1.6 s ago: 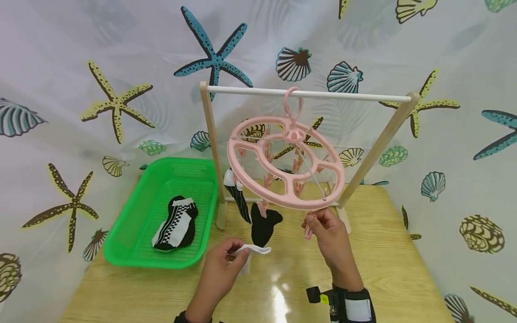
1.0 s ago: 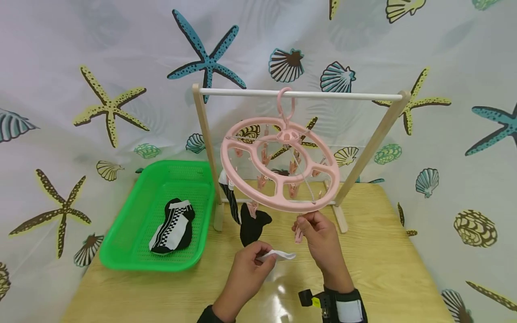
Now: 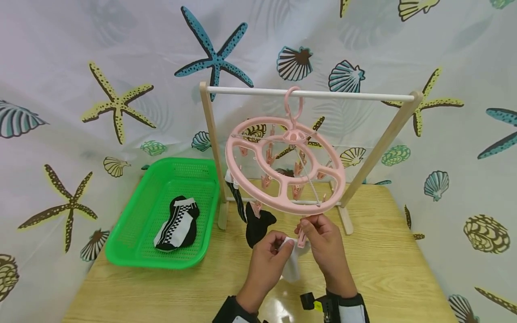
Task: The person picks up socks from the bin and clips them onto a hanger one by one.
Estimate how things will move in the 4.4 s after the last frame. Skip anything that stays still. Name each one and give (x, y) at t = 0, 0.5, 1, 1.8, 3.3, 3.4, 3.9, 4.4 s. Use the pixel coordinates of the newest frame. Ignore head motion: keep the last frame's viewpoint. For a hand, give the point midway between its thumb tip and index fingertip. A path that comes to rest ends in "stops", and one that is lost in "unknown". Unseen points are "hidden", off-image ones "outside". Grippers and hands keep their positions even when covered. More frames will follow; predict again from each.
white sock: (292, 260) (297, 261) (296, 262) (288, 259) (290, 248) (291, 248) (283, 246) (283, 246)
left hand: (292, 237) (295, 236) (293, 236) (278, 227) (277, 199) stops
right hand: (300, 219) (300, 219) (297, 222) (299, 221) (303, 216) (303, 215) (302, 214) (318, 217)

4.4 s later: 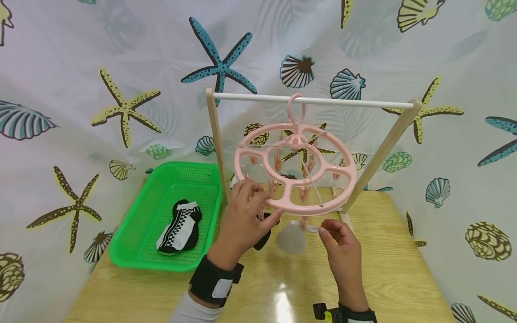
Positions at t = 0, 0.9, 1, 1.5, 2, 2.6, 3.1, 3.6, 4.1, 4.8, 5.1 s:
left hand: (278, 202) (272, 200) (272, 200) (267, 199) (264, 198) (263, 198) (261, 198) (260, 197) (262, 195) (233, 188) (211, 186)
right hand: (320, 221) (334, 236) (335, 234) (343, 221) (342, 211) (325, 211) (320, 214) (323, 217) (323, 219) (318, 220) (319, 221)

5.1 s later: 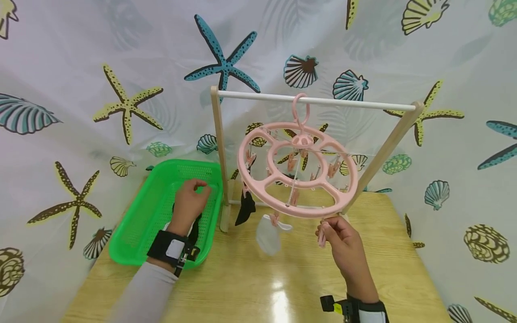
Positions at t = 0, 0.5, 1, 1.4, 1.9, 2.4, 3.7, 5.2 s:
black and white checkered sock: (180, 226) (181, 227) (188, 226) (190, 225) (194, 221) (200, 215) (286, 261) (304, 256)
left hand: (212, 185) (189, 204) (192, 207) (197, 201) (202, 202) (205, 196) (285, 249) (300, 238)
right hand: (320, 221) (317, 221) (318, 222) (316, 221) (316, 221) (316, 221) (311, 220) (307, 222)

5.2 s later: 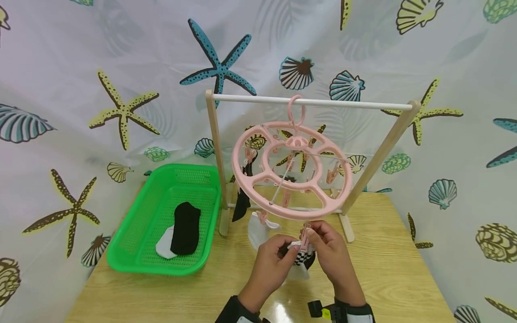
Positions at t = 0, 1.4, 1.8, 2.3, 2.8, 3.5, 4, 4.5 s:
black and white checkered sock: (303, 260) (296, 268) (295, 272) (293, 275) (296, 270) (301, 248) (285, 246) (285, 246)
left hand: (299, 241) (284, 222) (289, 206) (285, 210) (284, 212) (281, 207) (277, 206) (272, 206)
right hand: (305, 225) (302, 223) (302, 224) (298, 224) (297, 225) (302, 219) (328, 222) (353, 221)

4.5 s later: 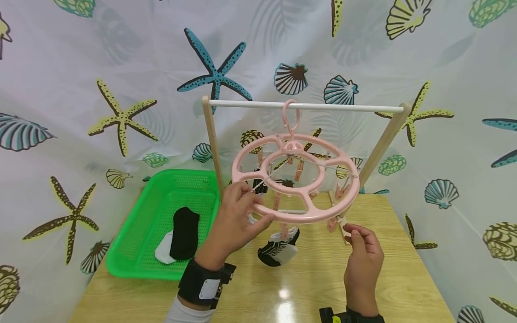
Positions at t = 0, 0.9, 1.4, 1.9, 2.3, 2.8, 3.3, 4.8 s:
left hand: (268, 209) (263, 208) (261, 208) (259, 209) (259, 210) (257, 206) (236, 190) (191, 210)
right hand: (349, 223) (324, 212) (325, 212) (322, 218) (322, 222) (319, 222) stops

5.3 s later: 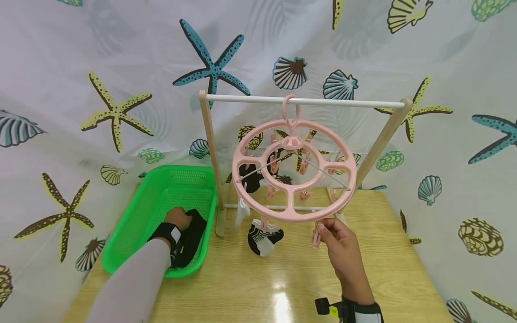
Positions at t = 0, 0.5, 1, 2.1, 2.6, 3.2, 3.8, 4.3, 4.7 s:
black sock: (191, 236) (193, 233) (199, 220) (241, 262) (277, 271) (298, 257) (302, 257) (298, 258) (296, 257)
left hand: (193, 217) (196, 209) (206, 198) (240, 252) (275, 255) (296, 242) (299, 240) (290, 237) (282, 225)
right hand: (316, 220) (313, 220) (313, 220) (309, 222) (310, 223) (308, 225) (307, 226) stops

